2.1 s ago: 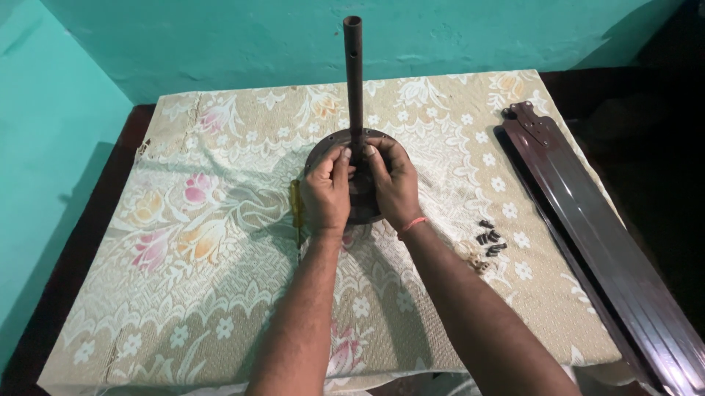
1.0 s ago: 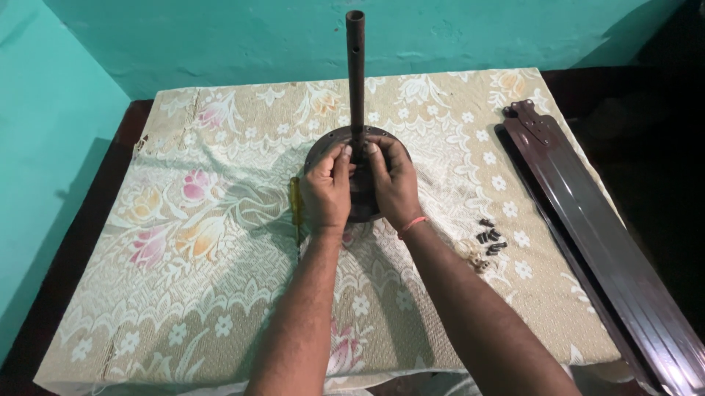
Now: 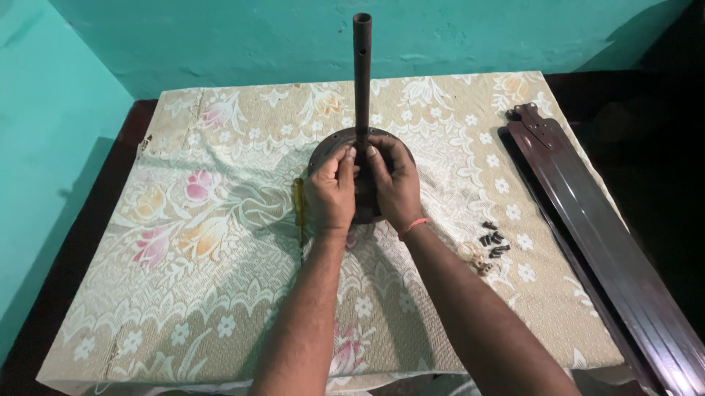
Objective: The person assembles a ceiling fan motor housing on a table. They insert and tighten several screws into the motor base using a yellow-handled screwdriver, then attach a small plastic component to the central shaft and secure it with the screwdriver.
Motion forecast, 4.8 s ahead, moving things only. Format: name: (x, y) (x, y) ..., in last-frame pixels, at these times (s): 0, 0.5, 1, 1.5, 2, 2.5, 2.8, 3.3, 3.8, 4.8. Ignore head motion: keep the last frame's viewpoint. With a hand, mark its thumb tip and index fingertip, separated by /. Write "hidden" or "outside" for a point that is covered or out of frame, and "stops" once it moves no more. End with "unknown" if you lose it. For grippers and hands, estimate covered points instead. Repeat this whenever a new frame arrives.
left hand: (351, 152)/(350, 144) (350, 153)/(349, 145) (351, 154)/(348, 143) (350, 153)/(350, 143) (350, 154)/(348, 143) (350, 152)/(352, 141) (350, 153)/(351, 141) (348, 164)/(344, 147) (388, 234)/(383, 220) (305, 210)/(292, 196)
right hand: (370, 152)/(369, 141) (371, 151)/(369, 143) (369, 152)/(368, 143) (371, 151)/(369, 146) (370, 153)/(367, 143) (371, 152)/(369, 144) (371, 153)/(370, 146) (421, 159)/(409, 144) (477, 251)/(470, 240) (479, 289)/(483, 270)

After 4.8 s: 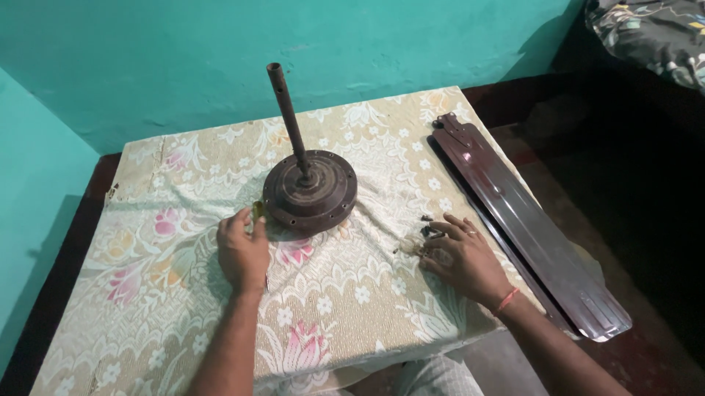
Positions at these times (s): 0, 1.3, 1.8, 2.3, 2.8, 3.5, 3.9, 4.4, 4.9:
small off-white plastic clamp: (413, 245) (385, 216) (343, 211) (337, 210) (331, 211) (305, 199) (304, 173) stops
left hand: (262, 221)/(249, 211) (371, 235)/(372, 231) (339, 222)/(339, 211) (333, 224)/(330, 215) (330, 223)/(326, 222) (306, 208)/(300, 198) (300, 181)/(290, 168) stops
right hand: (421, 266)/(423, 249) (407, 214)/(395, 213) (363, 208)/(356, 218) (356, 209)/(351, 220) (345, 214)/(340, 214) (315, 211)/(311, 195) (315, 181)/(320, 169) stops

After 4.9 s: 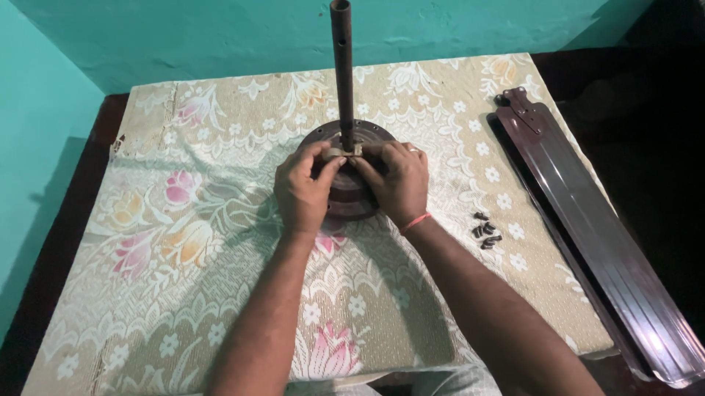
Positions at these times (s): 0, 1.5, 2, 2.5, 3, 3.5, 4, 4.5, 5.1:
yellow-handled screwdriver: hidden (295, 213) (283, 203) (292, 211) (303, 215) (317, 225) (328, 221) (328, 223) (335, 225)
left hand: (339, 160)/(325, 145) (290, 200)/(262, 176) (261, 216)/(229, 218) (279, 228)/(248, 235) (294, 236)/(276, 225) (315, 256)/(301, 238) (330, 255)/(313, 233) (331, 254)/(317, 230) (342, 256)/(328, 232)

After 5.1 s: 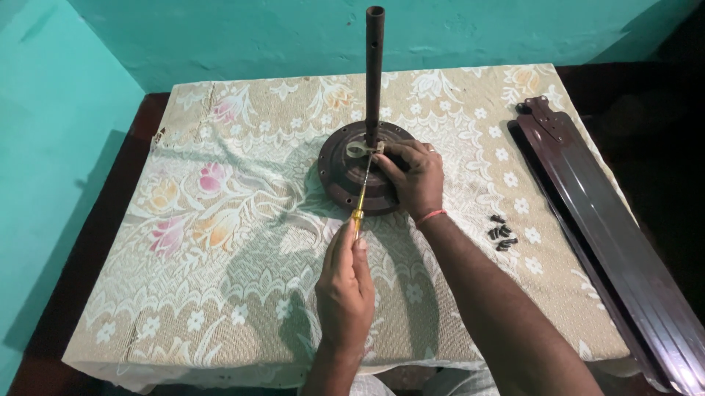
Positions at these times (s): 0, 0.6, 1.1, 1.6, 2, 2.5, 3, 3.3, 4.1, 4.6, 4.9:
left hand: (362, 246)/(350, 222) (362, 240)/(349, 217) (356, 232)/(348, 214) (358, 231)/(352, 215) (355, 230)/(346, 210) (359, 230)/(349, 214) (359, 228)/(351, 209) (364, 229)/(355, 209) (358, 231)/(351, 209) (357, 233)/(344, 208) (359, 232)/(342, 207)

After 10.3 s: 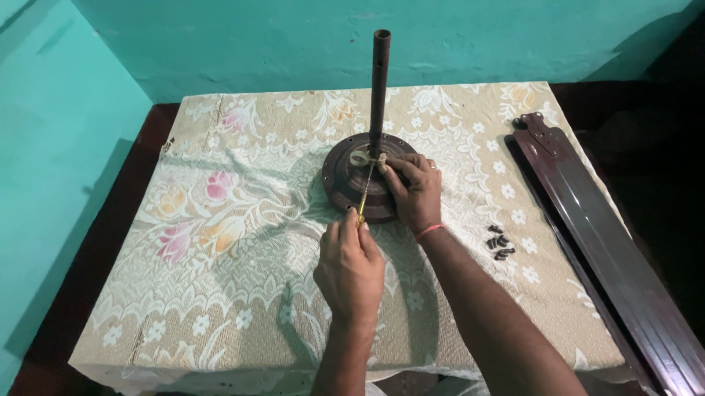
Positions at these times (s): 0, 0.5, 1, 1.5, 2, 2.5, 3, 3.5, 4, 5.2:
left hand: (363, 227)/(353, 212) (363, 225)/(351, 207) (362, 232)/(353, 209) (361, 228)/(344, 208) (360, 225)/(346, 207) (360, 231)/(350, 210) (360, 227)/(349, 210) (360, 230)/(349, 210) (359, 224)/(356, 226) (363, 230)/(354, 218)

